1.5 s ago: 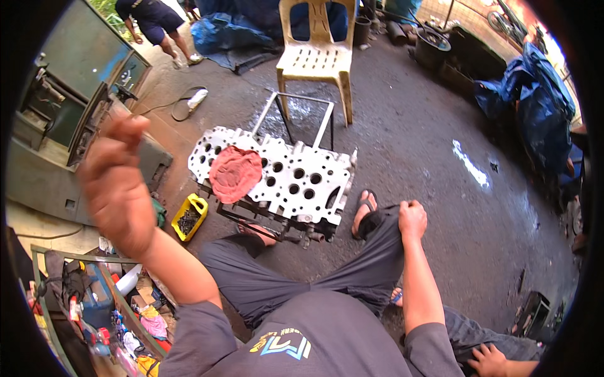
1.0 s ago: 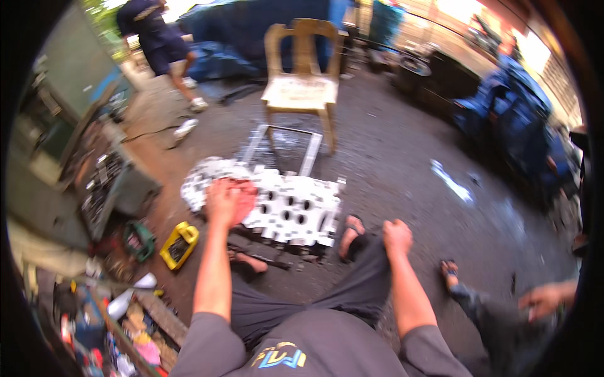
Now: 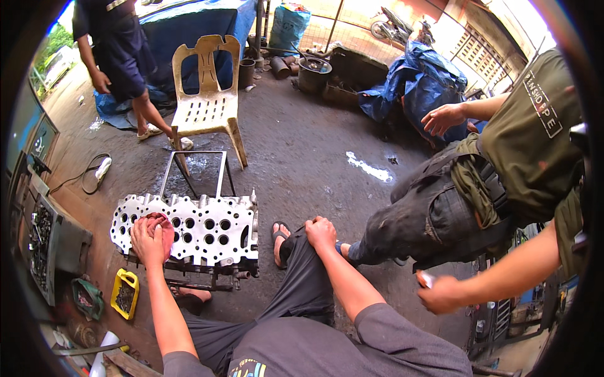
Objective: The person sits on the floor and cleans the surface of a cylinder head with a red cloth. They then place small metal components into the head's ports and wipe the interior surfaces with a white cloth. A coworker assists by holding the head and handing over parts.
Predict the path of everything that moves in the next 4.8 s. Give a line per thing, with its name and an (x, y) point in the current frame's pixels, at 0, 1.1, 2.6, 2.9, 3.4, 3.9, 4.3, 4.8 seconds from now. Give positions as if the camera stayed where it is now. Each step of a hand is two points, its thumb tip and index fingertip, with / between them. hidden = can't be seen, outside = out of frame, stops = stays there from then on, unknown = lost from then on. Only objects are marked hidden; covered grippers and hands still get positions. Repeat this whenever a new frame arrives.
red cloth: (159, 236) (162, 232) (162, 232) (163, 231) (164, 232) (166, 236) (236, 232) (251, 222)
left hand: (157, 228)/(144, 220) (162, 227)/(148, 220) (163, 226)/(151, 218) (163, 225)/(149, 218) (165, 226)/(147, 218) (171, 231)/(161, 219) (249, 233)/(247, 217) (264, 221)/(262, 209)

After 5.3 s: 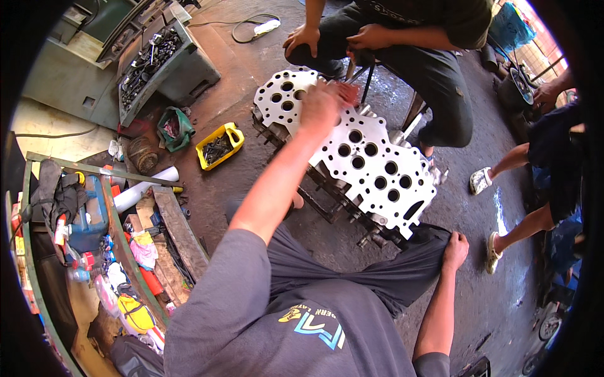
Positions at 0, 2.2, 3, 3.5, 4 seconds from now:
red cloth: (338, 95) (445, 266) (404, 188) stops
left hand: (338, 102)/(333, 91) (227, 188)/(258, 180) (240, 180)/(268, 173) stops
right hand: (457, 232)/(456, 235) (444, 245)/(440, 236) unknown

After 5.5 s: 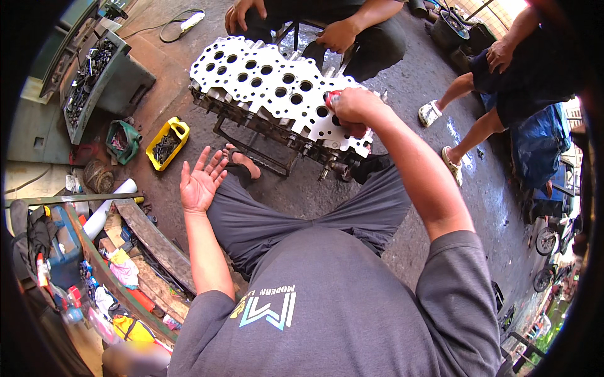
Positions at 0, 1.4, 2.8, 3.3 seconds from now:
red cloth: (345, 113) (334, 108) (308, 90) (297, 101)
right hand: (338, 109)/(347, 115) (324, 100)/(331, 104) (308, 90)/(312, 92) (304, 102)/(306, 100)

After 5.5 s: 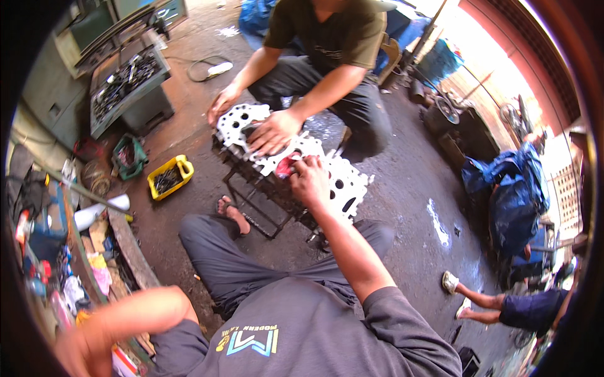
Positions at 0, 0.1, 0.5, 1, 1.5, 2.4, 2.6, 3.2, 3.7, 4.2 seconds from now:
red cloth: (287, 168) (292, 183) (308, 195) (323, 203) (325, 208) (336, 185) (353, 193) (348, 184) (296, 207) (176, 228)
right hand: (295, 174)/(297, 167) (300, 190)/(300, 181) (315, 201)/(315, 193) (329, 209)/(327, 199) (328, 213)/(327, 203) (336, 200)/(346, 190) (350, 204)/(359, 195) (341, 193)/(348, 181) (302, 204)/(306, 194) (206, 208)/(204, 211)

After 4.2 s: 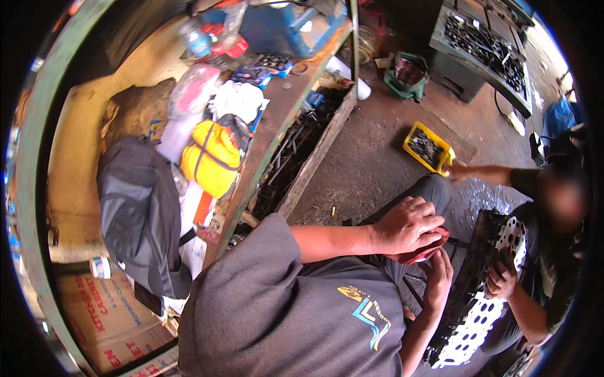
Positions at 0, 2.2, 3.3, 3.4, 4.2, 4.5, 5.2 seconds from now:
red cloth: (420, 245) (395, 237) stops
clear plastic bag of small metal parts: hidden (503, 140) (436, 301) (435, 301) (425, 296) (414, 286) (401, 286)
left hand: (432, 244)/(437, 223) (502, 125)/(520, 99) (438, 287)/(436, 289) (438, 287)/(436, 288) (421, 293)/(421, 289) (406, 283)/(409, 282) (392, 283)/(396, 283)
right hand: (441, 256)/(432, 245) (415, 304)/(425, 295) (440, 318)/(440, 309) (440, 317)/(439, 309) (421, 304)/(421, 302) (399, 296)/(400, 294) (385, 298)/(384, 299)

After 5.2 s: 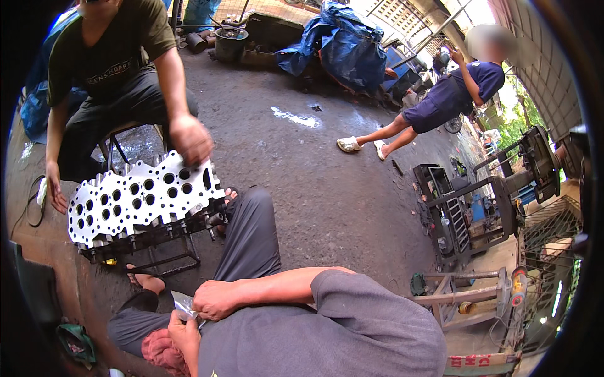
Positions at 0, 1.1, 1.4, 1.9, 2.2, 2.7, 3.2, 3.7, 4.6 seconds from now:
clear plastic bag of small metal parts: (186, 307) (189, 318) (188, 315) (187, 301) (170, 297) (160, 293) (170, 291) (163, 290) (157, 293)
left hand: (191, 314)/(189, 313) (193, 318)/(193, 314) (196, 317)/(193, 313) (177, 318)/(166, 309) (157, 310)/(171, 298) (156, 312)/(163, 301) (164, 298)/(172, 290) (164, 296)/(166, 284) (157, 298)/(160, 294)
right hand: (205, 315)/(207, 311) (198, 314)/(204, 313) (204, 321)/(209, 316) (195, 301)/(199, 300) (180, 299)/(178, 295) (176, 304)/(168, 301) (183, 302)/(182, 298) (181, 300)/(179, 296) (171, 297)/(161, 292)

